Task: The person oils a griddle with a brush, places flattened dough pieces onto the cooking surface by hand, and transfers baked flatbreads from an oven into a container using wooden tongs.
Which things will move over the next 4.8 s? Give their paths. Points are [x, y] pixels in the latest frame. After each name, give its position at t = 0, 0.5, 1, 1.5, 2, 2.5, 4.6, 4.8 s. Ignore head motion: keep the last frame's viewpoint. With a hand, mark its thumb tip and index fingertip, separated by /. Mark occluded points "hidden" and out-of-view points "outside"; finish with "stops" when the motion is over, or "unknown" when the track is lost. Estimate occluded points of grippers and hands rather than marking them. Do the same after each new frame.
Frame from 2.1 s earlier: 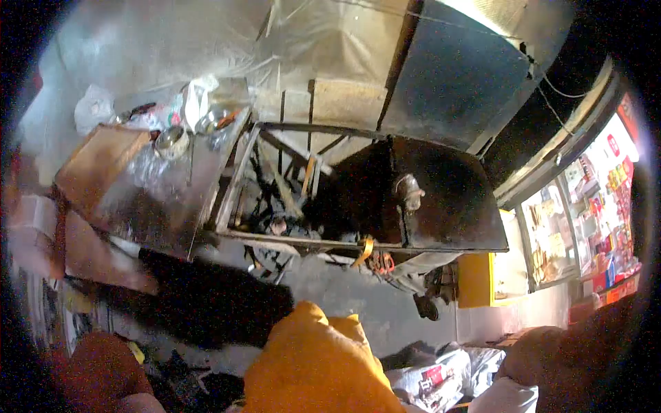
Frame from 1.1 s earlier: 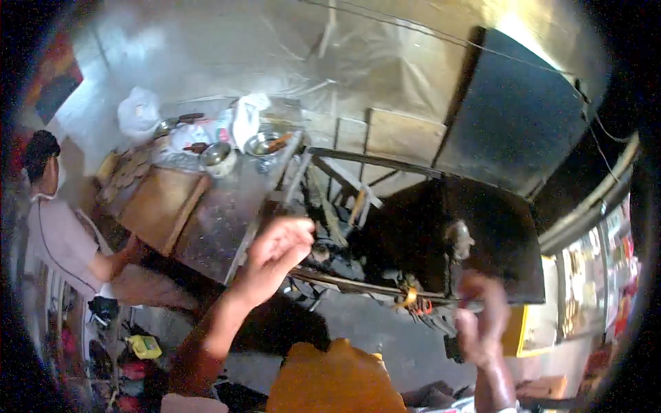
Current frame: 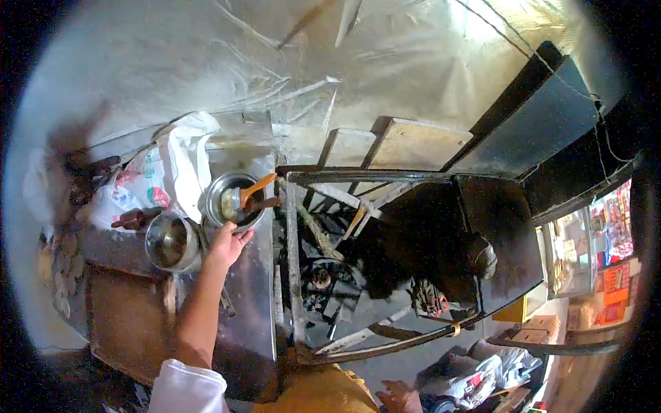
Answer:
shallow steel oil bowl: [232, 201] [363, 289] [485, 358] [476, 379] [480, 377] [526, 352] [509, 261] [520, 258]
orange-handled oil brush: [251, 190] [375, 293] [496, 358] [498, 376] [501, 393] [538, 363] hidden [529, 264]
dark brown-handled brush: [262, 204] [368, 311] [424, 355] [462, 382] [457, 382] [502, 361] [489, 281] [500, 275]
left hand: [234, 223]/[241, 220] [328, 308]/[334, 299] [454, 369]/[455, 358] [446, 383]/[448, 380] [459, 378]/[451, 373] [509, 360]/[502, 354] [488, 290]/[476, 286] [498, 283]/[487, 279]
right hand: [381, 398]/[385, 387] [408, 372]/[416, 354] [485, 365]/[487, 355] [500, 376]/[499, 373] [497, 394]/[498, 391] [532, 363]/[532, 363] [536, 241]/[535, 236] [531, 270]/[528, 269]

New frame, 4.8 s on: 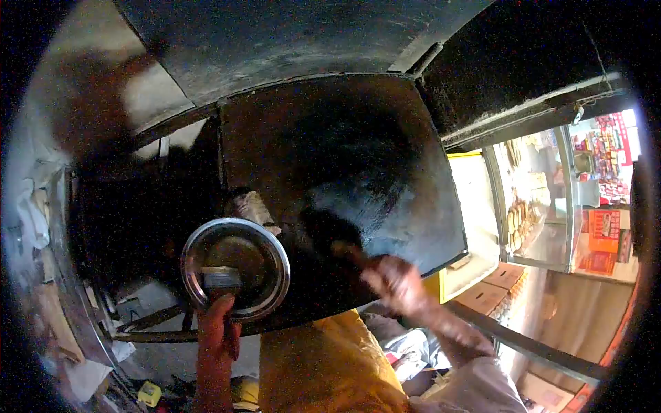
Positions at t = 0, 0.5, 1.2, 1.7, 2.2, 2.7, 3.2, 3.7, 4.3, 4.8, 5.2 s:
shallow steel oil bowl: [236, 269] [235, 272] [243, 276] [249, 281] [239, 290] [231, 296] [257, 323] [204, 405] [78, 310] [52, 244] [51, 242]
orange-handled oil brush: [354, 256] [377, 206] [377, 210] [415, 163] [372, 220] [337, 252] [278, 357] outside [88, 320] [57, 247] [53, 243]
dark brown-handled brush: [221, 288] [221, 291] [228, 295] [232, 299] [223, 305] [215, 309] [240, 336] [198, 411] [84, 328] [55, 257] [53, 253]
left hand: [227, 300]/[219, 285] [227, 300]/[220, 289] [234, 300]/[229, 291] [241, 309]/[233, 291] [232, 320]/[220, 296] [222, 319]/[220, 295] [247, 345]/[246, 325] outside/[204, 403] [88, 328]/[83, 316] [54, 262]/[58, 258] [137, 354]/[140, 347]
right hand: [379, 263]/[377, 257] [381, 219]/[376, 211] [381, 232]/[379, 225] [417, 173]/[418, 161] [365, 247]/[369, 237] [352, 269]/[349, 260] [313, 385]/[310, 364] outside [220, 390]/[223, 382] [219, 397]/[217, 390] [231, 369]/[234, 359]

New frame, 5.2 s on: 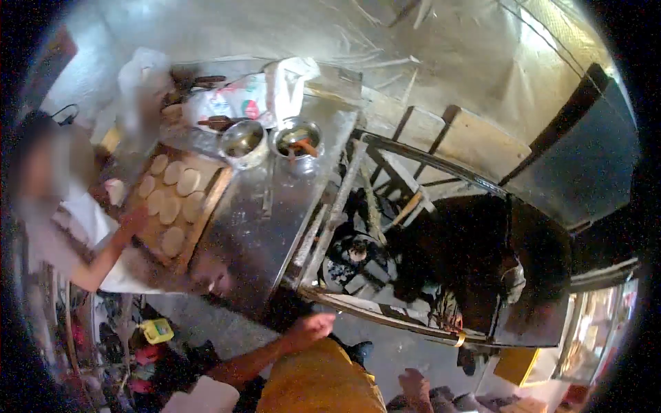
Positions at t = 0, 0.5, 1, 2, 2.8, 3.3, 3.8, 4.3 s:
wooden dough tray: [176, 204] [176, 204] [176, 204] [176, 204] [175, 205] [211, 240] [239, 226] [239, 226]
flat round dough piece: hidden [173, 172] [173, 172] [173, 172] [173, 174] [202, 203] [219, 200] [219, 193]
flat round dough piece: hidden [189, 182] [189, 182] [189, 182] [195, 181] [235, 207] [257, 202] [257, 202]
flat round dough piece: hidden [193, 207] [193, 207] [193, 207] [200, 206] [253, 237] [277, 229] [277, 229]
flat round dough piece: hidden [168, 210] [168, 210] [168, 210] [177, 207] [219, 240] [246, 237] [246, 237]
flat round dough piece: hidden [155, 201] [155, 201] [155, 201] [155, 201] [185, 238] [214, 236] [214, 236]
flat round dough piece: hidden [173, 242] [173, 242] [173, 242] [179, 242] [233, 283] [270, 277] [270, 277]
flat round dough piece: hidden hidden hidden hidden [135, 212] [160, 254] [189, 259] [189, 259]
flat round dough piece: hidden hidden hidden hidden [153, 228] [190, 271] [226, 270] [226, 270]
left hand: [326, 326]/[331, 320] [251, 390]/[260, 376] [261, 353]/[264, 346] [238, 325]/[243, 323] [180, 262]/[183, 262] [240, 306]/[244, 306] [251, 307]/[261, 309] [221, 201]/[220, 190]
right hand: [401, 378]/[408, 371] [413, 383]/[418, 380] [389, 383]/[395, 378] [365, 382]/[371, 372] [361, 395]/[361, 389] [350, 356]/[357, 350] [335, 328]/[338, 319] [258, 212]/[268, 207]

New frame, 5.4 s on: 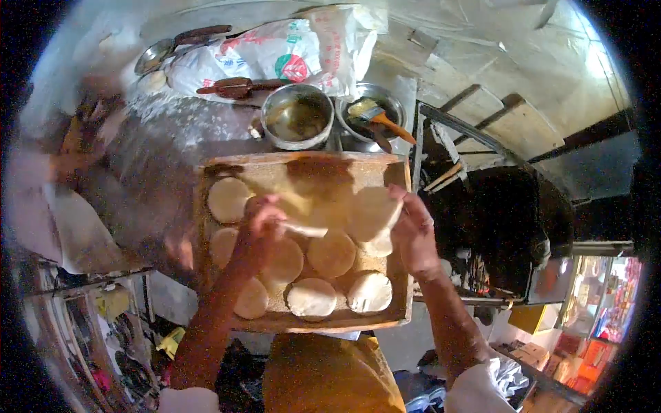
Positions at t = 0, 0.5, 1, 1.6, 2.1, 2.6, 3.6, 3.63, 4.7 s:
flat round dough piece: [297, 218] [446, 269] [521, 303] [558, 253] [550, 254] stops
flat round dough piece: [374, 214] [446, 264] [536, 296] [564, 268] [555, 272] stops
flat round dough piece: [377, 246] hidden hidden hidden hidden hidden [373, 239] [375, 239] [403, 225]
flat round dough piece: [332, 253] hidden hidden hidden hidden hidden [343, 269] [342, 263] [297, 236]
left hand: [277, 216]/[280, 206] [403, 237]/[444, 238] [523, 290]/[518, 292] [559, 261]/[558, 249] [549, 266]/[553, 261] [519, 310]/[527, 299] [335, 250]/[331, 241] [329, 244]/[325, 236] [279, 228]/[284, 212]
right hand: [391, 213]/[388, 195] [426, 309]/[443, 268] [543, 293]/[539, 292] [555, 288]/[556, 285] [548, 280]/[554, 274] [541, 285]/[549, 273] [372, 228]/[366, 211] [374, 229]/[369, 213] [418, 207]/[390, 196]

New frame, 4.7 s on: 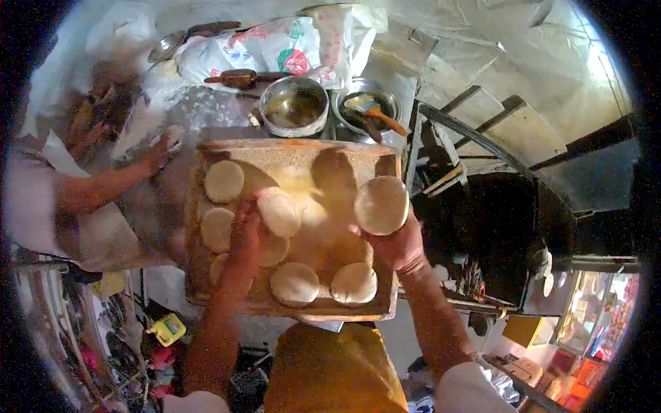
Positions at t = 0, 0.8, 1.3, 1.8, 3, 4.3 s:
flat round dough piece: [381, 204] [510, 280] [555, 292] [557, 283] stops
flat round dough piece: [279, 212] [495, 286] [549, 242] stops
flat round dough piece: [273, 249] hidden hidden hidden [270, 244] [293, 233]
flat round dough piece: [354, 284] [354, 284] hidden hidden [347, 282] [374, 240]
left hand: [265, 206]/[272, 193] [512, 265]/[510, 271] [558, 242]/[556, 230] [550, 260]/[554, 242] [277, 258]/[275, 238] [273, 240]/[274, 230]
right hand: [402, 194]/[376, 183] [532, 289]/[526, 285] [565, 297]/[563, 295] [554, 289]/[560, 285] [348, 292]/[351, 271] [396, 251]/[384, 224]

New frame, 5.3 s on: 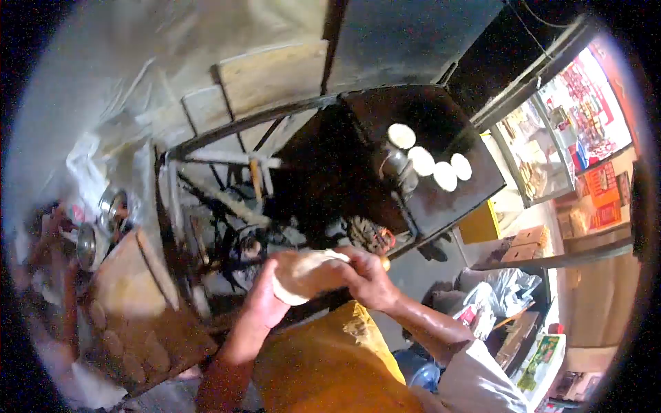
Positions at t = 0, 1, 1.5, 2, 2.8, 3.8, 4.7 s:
flat round dough piece: [294, 283] [429, 168] [421, 109] stops
flat round dough piece: [315, 268] [402, 112] stops
flat round dough piece: hidden hidden hidden [125, 369] [129, 349] [130, 329] [398, 230]
flat round dough piece: [157, 355] [157, 355] [157, 355] [157, 355] [156, 343] [122, 290] [432, 169]
left hand: [271, 254]/[299, 255] [409, 155]/[396, 149] [331, 256]/[323, 244] [143, 368]/[138, 361] [128, 359]/[124, 353] [110, 336]/[122, 315] [382, 219]/[390, 223]
right hand: [334, 269]/[328, 259] [461, 150]/[454, 147] [383, 166]/[376, 165] [183, 358]/[173, 347] [148, 338]/[155, 332] [118, 277]/[117, 269] [445, 161]/[438, 159]

